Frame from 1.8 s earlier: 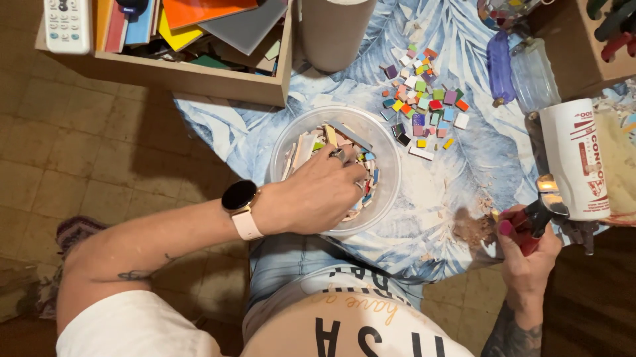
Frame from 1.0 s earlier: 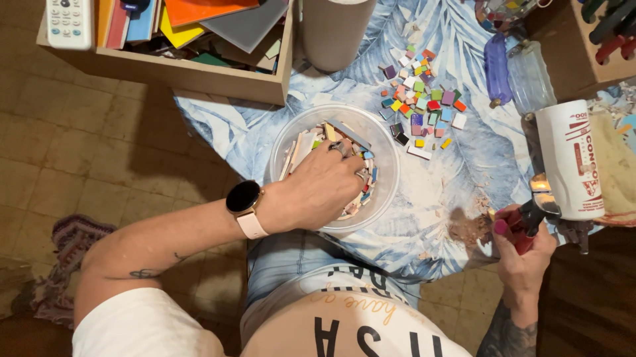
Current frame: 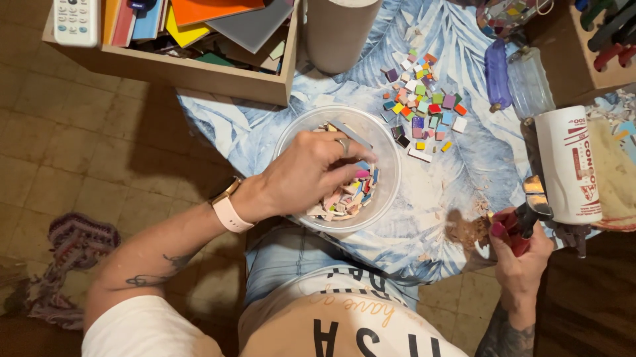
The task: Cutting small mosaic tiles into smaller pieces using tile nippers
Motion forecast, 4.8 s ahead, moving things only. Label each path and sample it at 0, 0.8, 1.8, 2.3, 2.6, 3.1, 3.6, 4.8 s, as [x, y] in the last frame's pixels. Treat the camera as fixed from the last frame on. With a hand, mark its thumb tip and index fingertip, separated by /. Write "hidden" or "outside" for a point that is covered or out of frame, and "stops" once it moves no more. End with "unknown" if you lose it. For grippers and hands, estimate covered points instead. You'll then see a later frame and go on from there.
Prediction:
red-handled tile nippers: [525, 218] [523, 217] [522, 221] [520, 222] [518, 221] [519, 220] [542, 228] [564, 259]
small yellow tile piece: hidden hidden hidden hidden [380, 174] [379, 173] hidden [533, 249]
left hand: [360, 169]/[375, 159] [358, 166]/[368, 155] [357, 187]/[351, 190] [376, 188]/[368, 185] [374, 170]/[389, 167] [378, 189]/[383, 167] [385, 175]/[389, 174] [541, 243]/[523, 262]
right hand: [493, 227]/[500, 217] [493, 226]/[499, 216] [492, 228]/[496, 220] [491, 230]/[496, 220] [490, 230]/[497, 218] [491, 228]/[496, 218] [501, 239]/[504, 226] [520, 245]/[549, 238]

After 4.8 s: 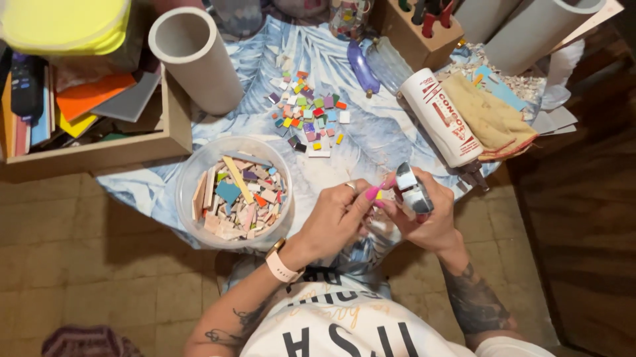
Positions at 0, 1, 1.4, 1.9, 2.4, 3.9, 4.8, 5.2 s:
red-handled tile nippers: [412, 194] [417, 200] [417, 203] stops
left hand: [378, 188]/[381, 209] [370, 185]/[364, 207] [368, 186]/[361, 210] [372, 187]/[370, 204] stops
right hand: [379, 197]/[394, 182] [438, 218]/[428, 203] [450, 219]/[438, 211] [443, 227]/[432, 209] [448, 228]/[441, 217] [438, 226]/[422, 199] [437, 224]/[422, 199] [439, 226]/[430, 214]

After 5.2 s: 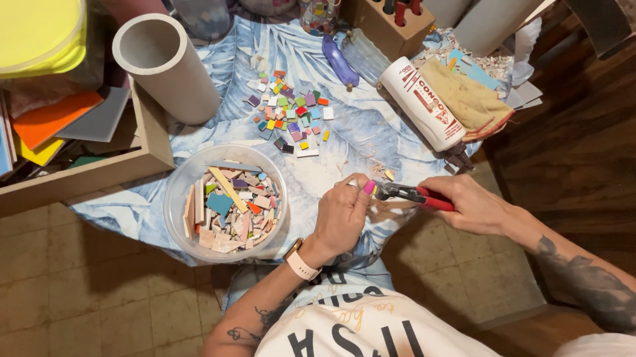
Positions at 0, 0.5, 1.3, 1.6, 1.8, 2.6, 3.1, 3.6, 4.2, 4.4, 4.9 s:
red-handled tile nippers: [413, 194] [422, 190] [394, 178] [395, 178] [392, 186] [408, 194] [406, 197] [408, 197] [429, 174] [424, 152] [417, 134]
small yellow tile piece: [375, 190] [362, 188] [361, 189] [363, 192] [372, 198] [365, 193] [366, 195] hidden hidden hidden hidden
left hand: [371, 184]/[368, 201] [366, 207]/[360, 204] [359, 208]/[365, 199] [359, 195]/[372, 199] [363, 193]/[367, 207] [358, 188]/[359, 204] [363, 188]/[358, 203] [363, 190]/[359, 209] [368, 237]/[353, 237] [323, 143]/[302, 151] [281, 120]/[268, 121]
right hand: [433, 213]/[423, 201] [430, 214]/[419, 197] [363, 198]/[378, 177] [360, 199]/[373, 183] [370, 201]/[378, 182] [430, 212]/[413, 187] [428, 216]/[408, 188] [425, 208]/[422, 203] [414, 191]/[404, 178] [408, 174]/[396, 164] [402, 159]/[394, 154]

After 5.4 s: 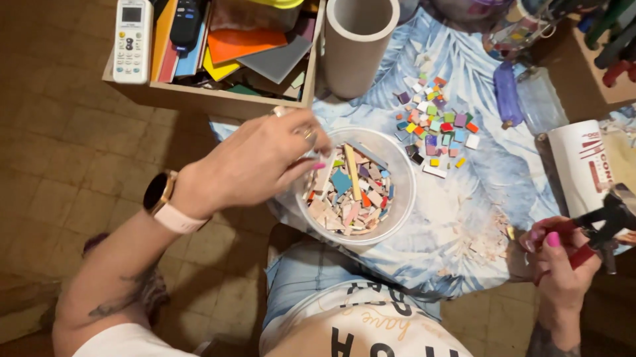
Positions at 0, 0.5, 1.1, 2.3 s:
red-handled tile nippers: [594, 233] [589, 232] [591, 236] [564, 224]
large teal tile piece: [341, 181] [341, 181] [342, 193] [457, 227]
left hand: [324, 164]/[322, 150] [340, 198]/[338, 167] [338, 207]/[331, 181] [460, 239]/[456, 214]
right hand: [549, 235]/[544, 226] [545, 233]/[541, 226] [545, 235]/[542, 227] [530, 231]/[531, 222]

